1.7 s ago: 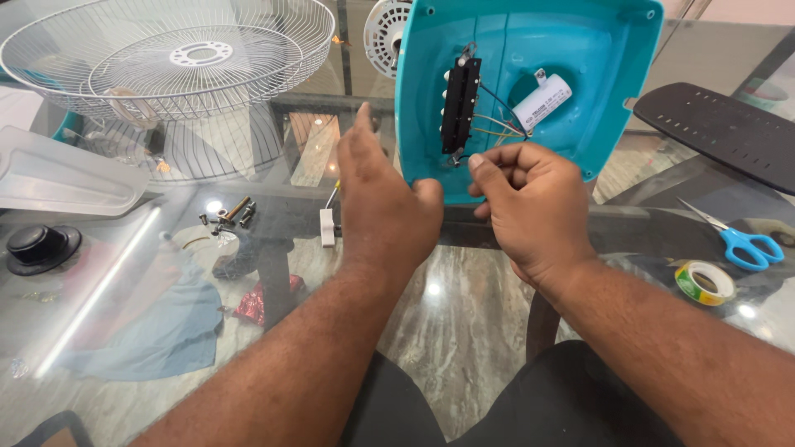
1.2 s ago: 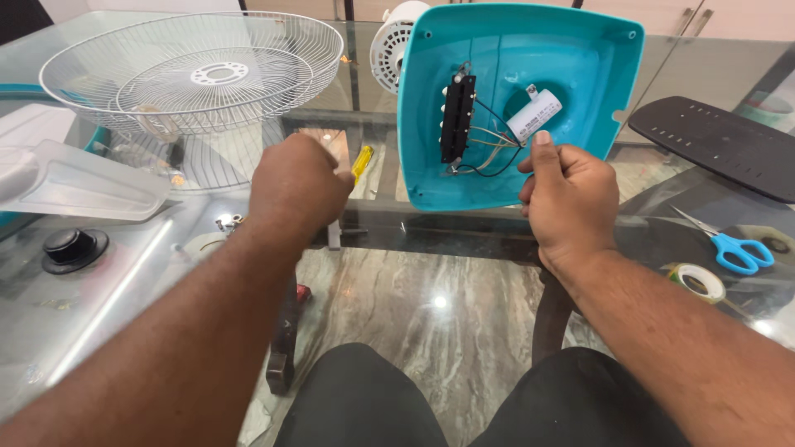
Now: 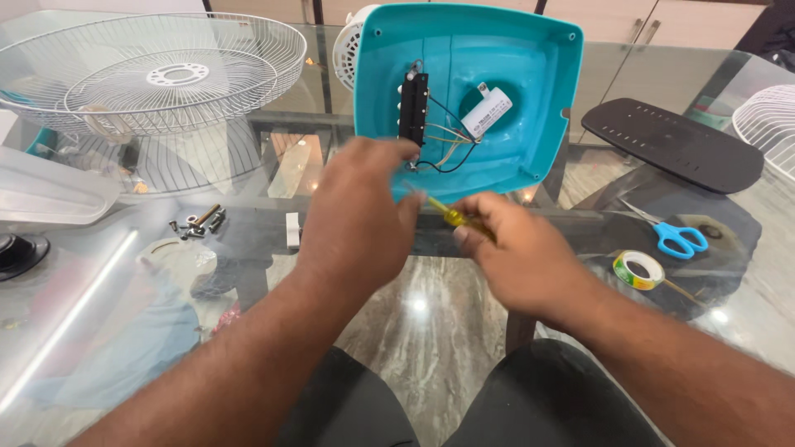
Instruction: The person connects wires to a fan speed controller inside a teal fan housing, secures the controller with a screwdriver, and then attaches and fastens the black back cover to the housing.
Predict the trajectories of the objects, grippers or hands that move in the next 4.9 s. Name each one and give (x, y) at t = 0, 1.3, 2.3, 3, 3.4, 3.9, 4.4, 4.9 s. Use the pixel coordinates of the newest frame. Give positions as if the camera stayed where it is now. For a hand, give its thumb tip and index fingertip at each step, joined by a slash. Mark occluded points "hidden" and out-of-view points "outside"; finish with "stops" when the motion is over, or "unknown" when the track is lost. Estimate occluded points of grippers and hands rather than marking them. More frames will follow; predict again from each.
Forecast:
yellow screwdriver: (455, 217) (450, 238) (445, 226) (442, 227) (432, 223) (438, 224) (449, 222) (450, 216)
left hand: (423, 189)/(418, 144) (373, 168)/(422, 172) (414, 193)/(424, 175) (422, 188)/(423, 178) (415, 182)/(436, 191) (415, 189)/(390, 194) (386, 192)/(387, 166) (389, 192)/(375, 159)
right hand: (456, 232)/(452, 214) (449, 219)/(444, 235) (451, 210)/(436, 224) (456, 214)/(427, 227) (445, 216)/(427, 228) (452, 209)/(434, 221) (445, 210)/(436, 224) (442, 212)/(448, 224)

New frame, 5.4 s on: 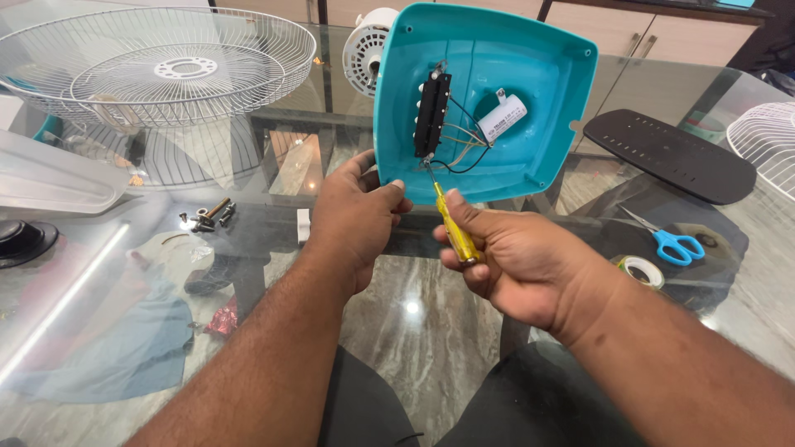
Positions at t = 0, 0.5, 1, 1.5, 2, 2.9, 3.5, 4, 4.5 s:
yellow screwdriver: (455, 228) (453, 212) (460, 221) (455, 219) (453, 219) (458, 226) (465, 215) (475, 217) (477, 213)
right hand: (460, 194)/(444, 220) (465, 178)/(435, 213) (460, 188)/(434, 217) (457, 185)/(439, 212) (460, 190)/(434, 216) (460, 205)/(442, 222) (477, 180)/(458, 215) (464, 201)/(474, 212) (479, 187)/(445, 220)

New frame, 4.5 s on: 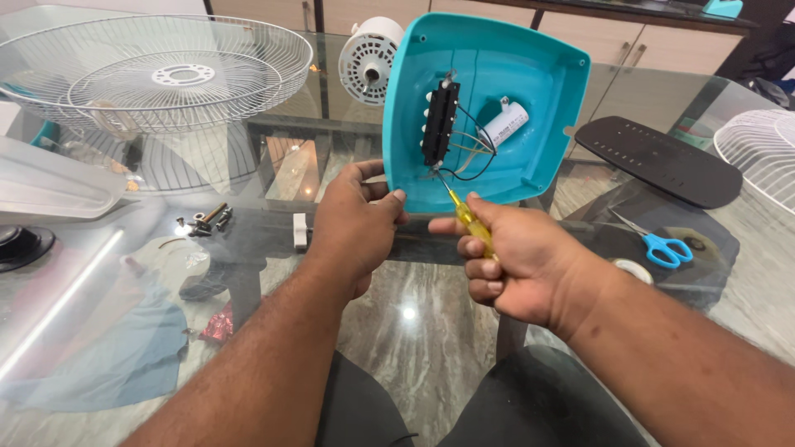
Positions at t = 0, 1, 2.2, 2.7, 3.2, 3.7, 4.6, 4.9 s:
yellow screwdriver: (470, 220) (464, 200) (481, 206) (442, 205) (370, 230) (336, 222) (352, 230) (393, 235)
left hand: (402, 193)/(390, 169) (405, 194)/(396, 156) (409, 207)/(410, 174) (400, 179)/(351, 136) (196, 179)/(199, 167) (208, 235)/(199, 225) (203, 221)/(201, 212) (200, 219)/(198, 214)
right hand: (472, 194)/(439, 227) (469, 200)/(470, 230) (471, 185)/(471, 199) (439, 211)/(437, 235) (374, 245)/(379, 232) (350, 239)/(363, 235) (353, 247)/(366, 238) (389, 261)/(392, 247)

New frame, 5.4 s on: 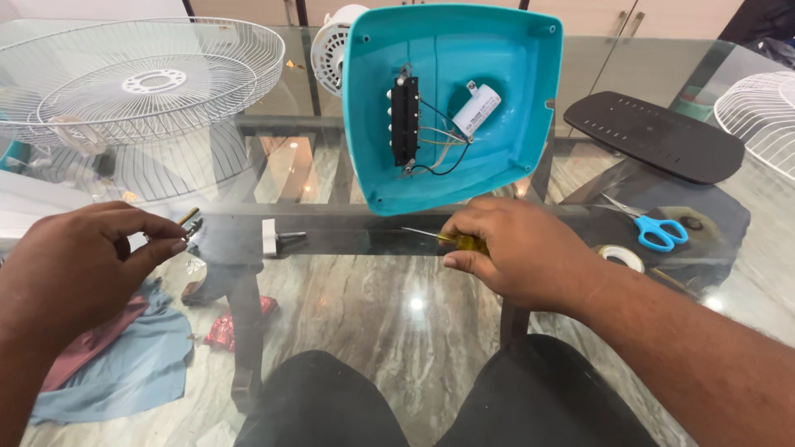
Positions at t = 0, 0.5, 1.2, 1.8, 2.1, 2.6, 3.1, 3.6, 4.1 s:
yellow screwdriver: (462, 242) (496, 263) stops
black back cover: (653, 135) (653, 135) (649, 132) (716, 107) (732, 64) (661, 197) (528, 172) (587, 293) (562, 142)
left hand: (183, 245)/(180, 237) (186, 221)/(170, 207) (378, 181)/(355, 127) (362, 156)/(309, 125) (368, 152)/(353, 147) (487, 162)/(491, 166) (428, 166)/(443, 169) (439, 180)/(459, 160) (450, 190)/(459, 187)
right hand: (444, 263)/(446, 237) (506, 232)/(511, 202) (674, 181)/(686, 165) (730, 131)/(732, 112) (777, 102)/(778, 79) outside (656, 181)/(617, 177) (718, 180)/(648, 180) (584, 217)/(565, 198)

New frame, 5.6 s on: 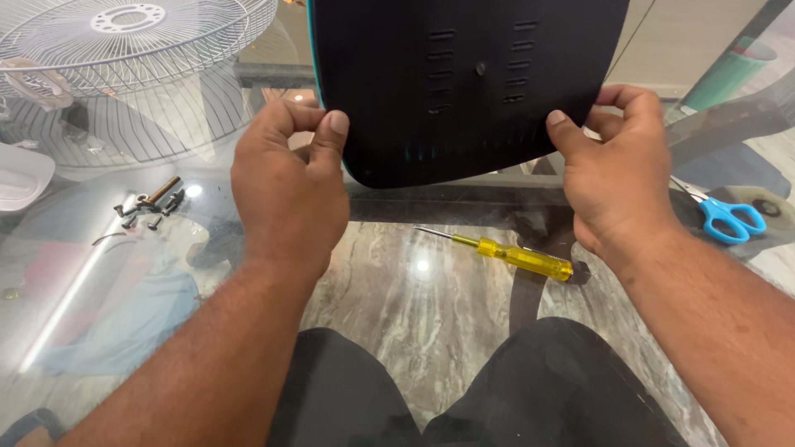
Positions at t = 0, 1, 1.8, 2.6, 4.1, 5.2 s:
teal fan housing: (316, 62) (312, 41) (366, 203) hidden hidden hidden
black back cover: (472, 72) (476, 70) (471, 72) (494, 60) (490, 59) (482, 50)
left hand: (345, 109)/(333, 123) (336, 109)/(326, 76) (336, 95)/(347, 97) (392, 128)/(340, 53) outside/(377, 10) (396, 76)/(373, 54)
right hand: (555, 117)/(592, 95) (567, 105)/(552, 94) (556, 115)/(540, 91) (571, 112)/(554, 96) outside (585, 43)/(566, 37)

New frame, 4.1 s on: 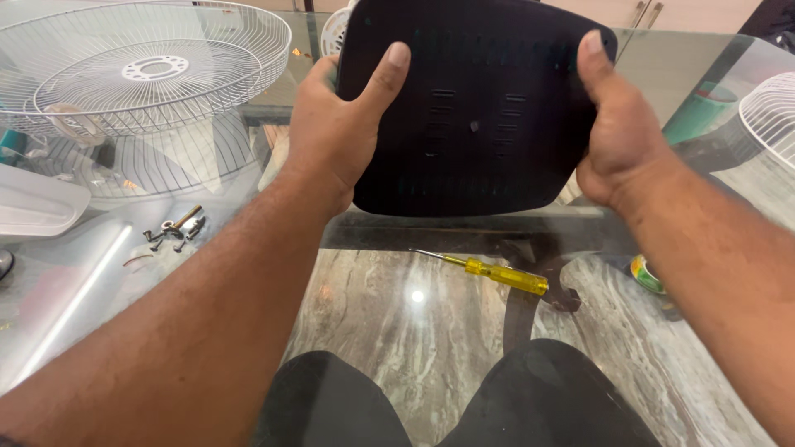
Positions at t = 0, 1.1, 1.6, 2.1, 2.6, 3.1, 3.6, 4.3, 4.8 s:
teal fan housing: hidden hidden hidden (329, 22) (336, 79) (344, 141) (344, 141) hidden hidden
black back cover: (473, 112) (467, 104) (464, 106) (461, 98) (459, 109) stops
small screw: hidden hidden hidden hidden hidden hidden hidden (286, 216) (539, 137)
left hand: (397, 55)/(379, 71) (396, 124)/(376, 106) (394, 145)/(364, 114) (379, 130)/(330, 92) (133, 178)/(117, 181) (166, 243)/(159, 227) (196, 260)/(182, 251) (285, 213)/(281, 219) (377, 101)/(306, 68)
right hand: (590, 38)/(535, 49) (553, 96)/(539, 89) (521, 149)/(531, 108) (540, 135)/(549, 109) (402, 188)/(410, 175) (274, 297)/(273, 232) (282, 293)/(288, 235) (296, 228)/(287, 198) (539, 140)/(543, 134)

